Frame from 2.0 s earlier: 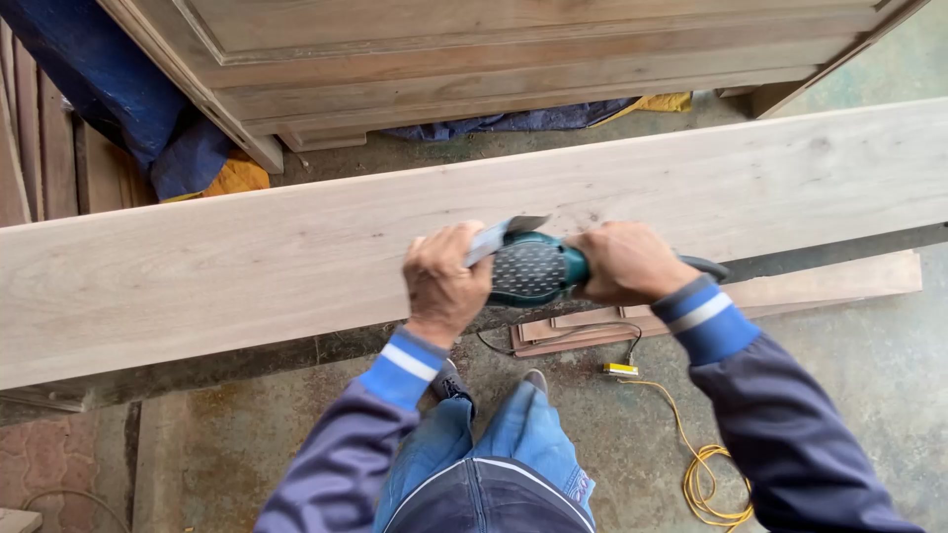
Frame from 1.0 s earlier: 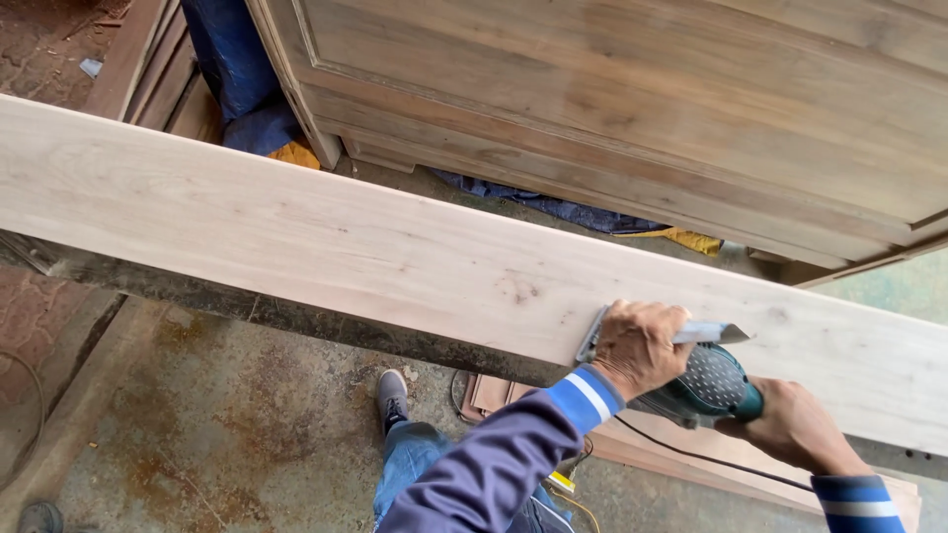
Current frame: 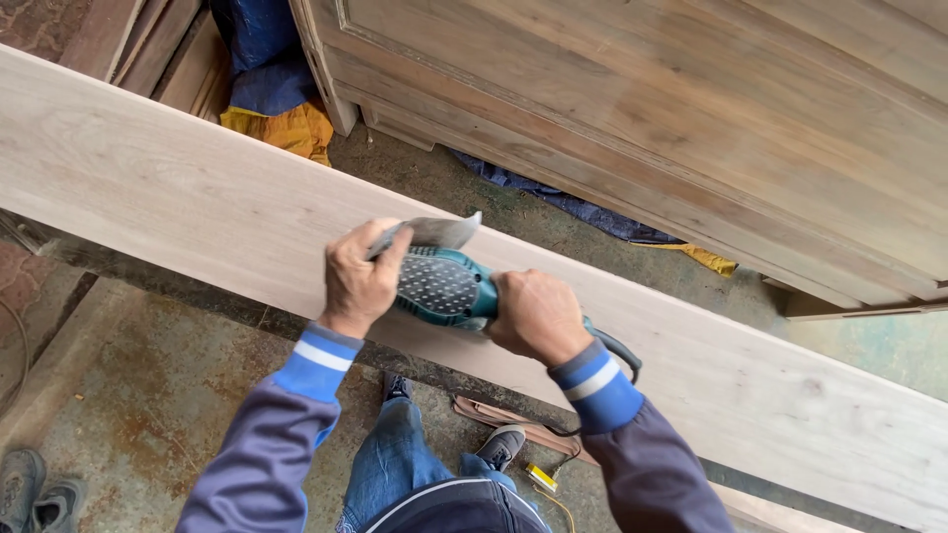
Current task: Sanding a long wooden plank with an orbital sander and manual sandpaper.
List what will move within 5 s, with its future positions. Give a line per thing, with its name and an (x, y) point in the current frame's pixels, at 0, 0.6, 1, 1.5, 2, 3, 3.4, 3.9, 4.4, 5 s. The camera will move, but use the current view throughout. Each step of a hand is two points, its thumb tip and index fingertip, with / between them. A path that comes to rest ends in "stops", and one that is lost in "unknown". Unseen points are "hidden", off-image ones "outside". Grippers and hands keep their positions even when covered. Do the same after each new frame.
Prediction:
teal orbital sander: (440, 287) (733, 372) (684, 328) (423, 215) (225, 158) (709, 354) (810, 440) (711, 379) (592, 395) (809, 497)
pale grey sandpaper piece: (393, 237) (739, 328) (682, 283) (403, 159) (186, 90) (718, 292) (833, 400) (704, 318) (546, 331) (815, 458)
folded grey and blue sandpaper: (438, 231) (759, 327) (703, 277) (439, 149) (242, 82) (750, 298) (861, 401) (737, 319) (591, 319) (842, 457)
left hand: (404, 228)/(405, 236) (734, 327)/(713, 322) (675, 290)/(657, 281) (407, 155)/(401, 159) (197, 77)/(202, 95) (715, 296)/(698, 291) (823, 401)/(803, 392) (704, 319)/(693, 317) (560, 323)/(549, 329) (809, 458)/(788, 442)
right hand: (490, 318)/(497, 303) (749, 416)/(766, 400) (710, 374)/(726, 355) (488, 260)/(497, 230) (329, 209)/(339, 177) (732, 394)/(757, 377) (819, 483)/(832, 461) (722, 412)/(733, 387) (620, 408)/(624, 380) (817, 520)/(837, 507)

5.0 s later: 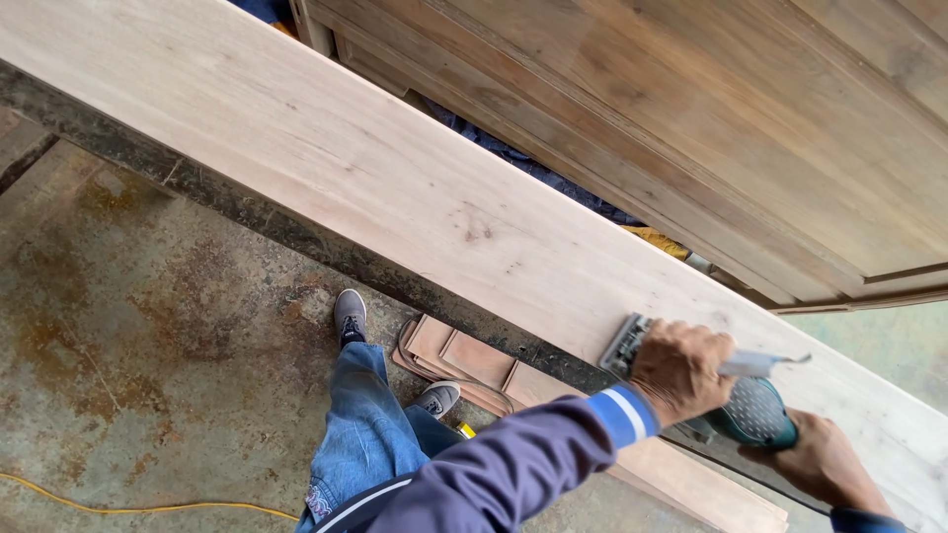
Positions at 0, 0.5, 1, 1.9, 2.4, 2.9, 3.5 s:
teal orbital sander: (736, 409) (677, 361) (650, 325) (802, 377) (780, 398) stops
pale grey sandpaper piece: (745, 366) (665, 313) (636, 267) (445, 330) (417, 385) (241, 356) (297, 173)
folded grey and blue sandpaper: (770, 363) (691, 309) (667, 264) (479, 329) (445, 379) (269, 335) (509, 257)
left hand: (740, 366)/(722, 352) (667, 313)/(651, 314) (632, 271)/(617, 272) (437, 325)/(456, 315) (383, 371)/(453, 379) (245, 347)/(288, 336) (277, 192)/(315, 179)
right hand: (744, 451)/(764, 441) (692, 407)/(704, 383) (670, 371)/(679, 352) (804, 412)/(825, 396) (432, 412)/(482, 354) (273, 367)/(292, 315) (496, 288)/(503, 254)

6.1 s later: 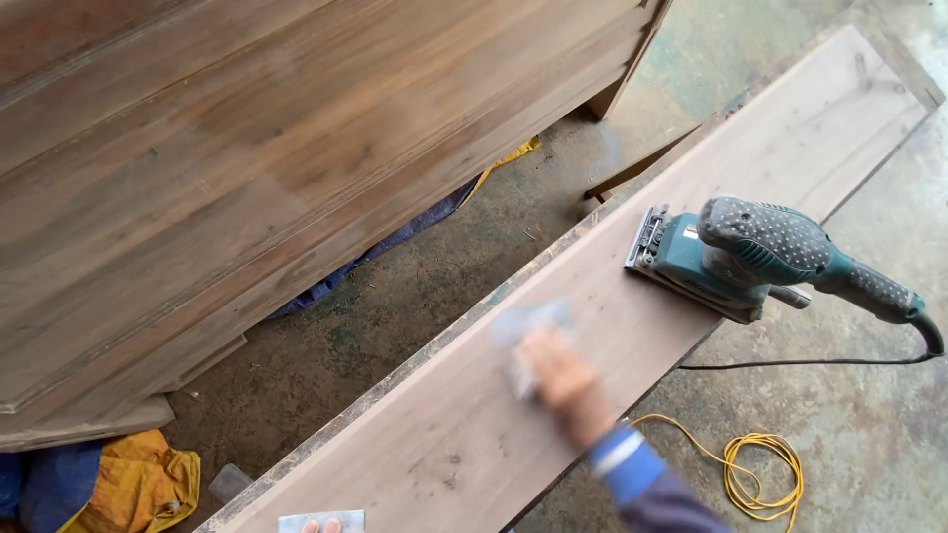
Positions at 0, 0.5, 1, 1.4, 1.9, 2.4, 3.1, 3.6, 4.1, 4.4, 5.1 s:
pale grey sandpaper piece: hidden hidden outside outside outside outside (323, 532) outside outside outside (431, 464)
folded grey and blue sandpaper: (530, 341) (591, 249) (532, 301) (587, 322) (474, 432) (465, 501) (512, 416) (419, 475) (472, 338) (407, 486) (659, 313)
right hand: (527, 366)/(525, 343) (530, 299)/(532, 287) (520, 325)/(520, 308) (549, 332)/(560, 343) (455, 450)/(463, 430) (483, 496)/(480, 473) (516, 443)/(512, 414) (465, 448)/(451, 423) (471, 365)/(468, 349) (442, 451)/(429, 430) (641, 330)/(645, 317)

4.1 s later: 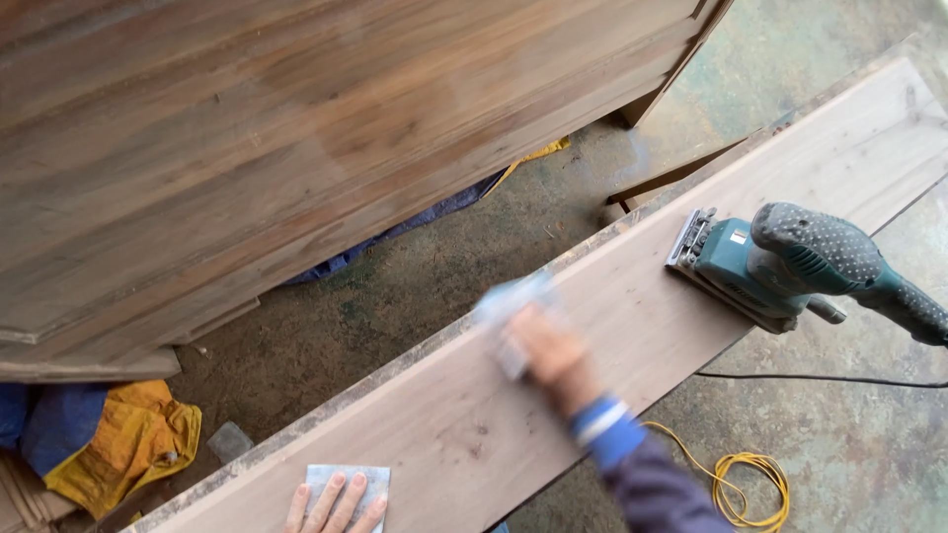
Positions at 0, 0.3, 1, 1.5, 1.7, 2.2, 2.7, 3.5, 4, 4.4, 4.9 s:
pale grey sandpaper piece: (348, 499) (346, 501) (455, 437) (444, 452) (389, 469) (390, 473) (391, 462) (389, 460) (390, 460) (393, 459) (383, 441)
folded grey and blue sandpaper: (515, 317) (437, 452) (695, 316) (549, 431) (625, 368) (683, 339) (581, 381) (583, 299) (480, 368) (456, 394) (577, 375)
left hand: (372, 522)/(377, 496) (366, 532)/(377, 495) (453, 475)/(488, 423) (431, 485)/(481, 446) (391, 519)/(422, 469) (395, 529)/(424, 472) (393, 507)/(423, 471) (390, 503)/(416, 475) (384, 504)/(413, 476) (386, 508)/(418, 475) (408, 474)/(434, 450)
right hand: (511, 343)/(511, 327) (473, 423)/(464, 401) (676, 331)/(681, 318) (543, 456)/(542, 417) (618, 383)/(613, 362) (646, 362)/(649, 346) (574, 410)/(574, 369) (563, 334)/(557, 300) (494, 365)/(476, 340) (461, 419)/(444, 385) (572, 391)/(568, 374)

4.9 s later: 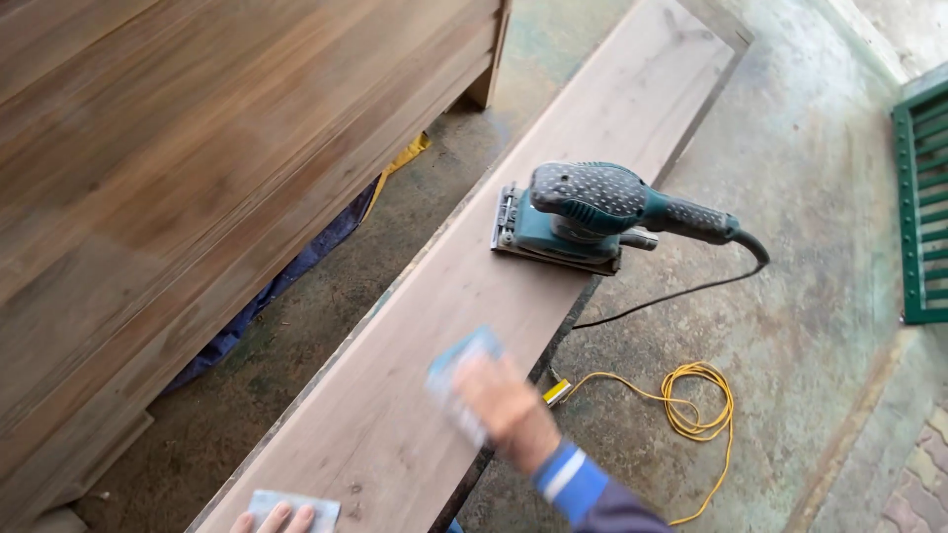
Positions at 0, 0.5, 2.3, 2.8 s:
pale grey sandpaper piece: (293, 514) (490, 328) (313, 529) (318, 529)
folded grey and blue sandpaper: (464, 381) (589, 282) (545, 322) (531, 303)
left hand: outside/(349, 504) (502, 376)/(520, 313) outside outside
right hand: (465, 397)/(453, 383) (580, 311)/(577, 279) (531, 335)/(531, 325) (510, 331)/(513, 316)

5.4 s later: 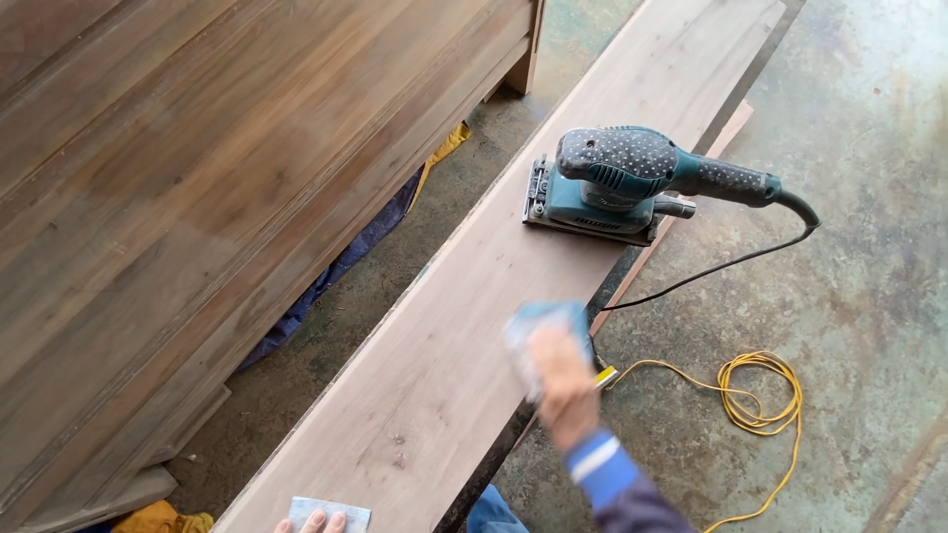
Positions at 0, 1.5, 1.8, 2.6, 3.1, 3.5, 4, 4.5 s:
pale grey sandpaper piece: hidden outside outside (438, 431) (361, 522) outside outside outside
folded grey and blue sandpaper: (545, 343) (497, 353) (422, 428) (566, 297) (402, 432) (480, 283) (442, 312) (373, 363)
right hand: (535, 366)/(534, 344) (499, 366)/(485, 350) (428, 447)/(413, 421) (568, 311)/(558, 296) (417, 452)/(386, 428) (467, 298)/(473, 290) (408, 339)/(418, 330) (351, 385)/(360, 371)

